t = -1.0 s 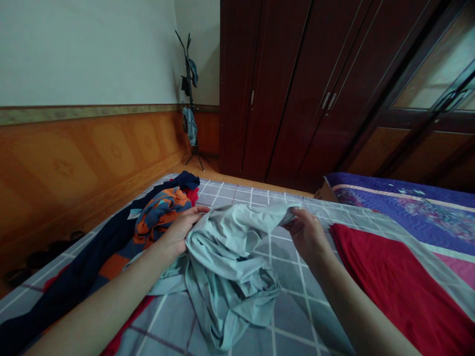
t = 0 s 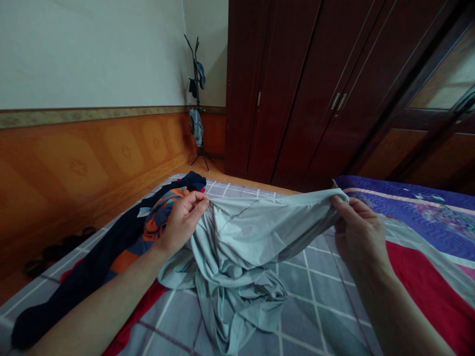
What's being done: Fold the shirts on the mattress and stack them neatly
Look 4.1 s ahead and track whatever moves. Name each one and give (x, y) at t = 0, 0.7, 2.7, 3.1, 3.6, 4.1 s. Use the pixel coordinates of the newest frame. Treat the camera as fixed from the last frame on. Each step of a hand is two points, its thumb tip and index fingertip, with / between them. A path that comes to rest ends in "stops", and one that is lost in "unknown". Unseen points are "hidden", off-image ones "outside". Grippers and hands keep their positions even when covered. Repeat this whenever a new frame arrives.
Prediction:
light gray T-shirt: (241, 255) (246, 266) (246, 273) stops
left hand: (208, 200)/(210, 203) (237, 235)/(235, 230) (179, 183)/(176, 188) (189, 191)/(187, 194) (196, 217)/(196, 211) (192, 202)/(194, 202)
right hand: (333, 197)/(335, 201) (322, 205)/(324, 209) (288, 229)/(285, 233) (272, 233)/(272, 221) (279, 239)/(280, 243) (285, 227)/(285, 234)

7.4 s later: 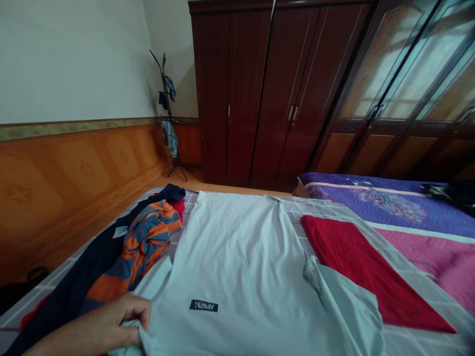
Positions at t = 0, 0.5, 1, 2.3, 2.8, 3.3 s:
light gray T-shirt: hidden (240, 268) (238, 254) (244, 257) stops

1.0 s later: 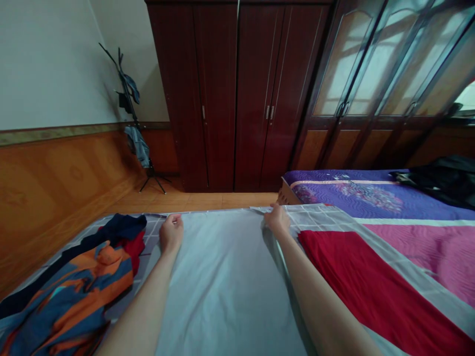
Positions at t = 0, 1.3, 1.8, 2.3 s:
light gray T-shirt: (224, 302) (233, 306) stops
left hand: (181, 216)/(183, 213) (169, 221)/(167, 215) (175, 220)/(173, 212) (167, 216)/(168, 213)
right hand: (269, 215)/(270, 207) (276, 200)/(277, 201) (273, 209)/(270, 208) (274, 208)/(272, 208)

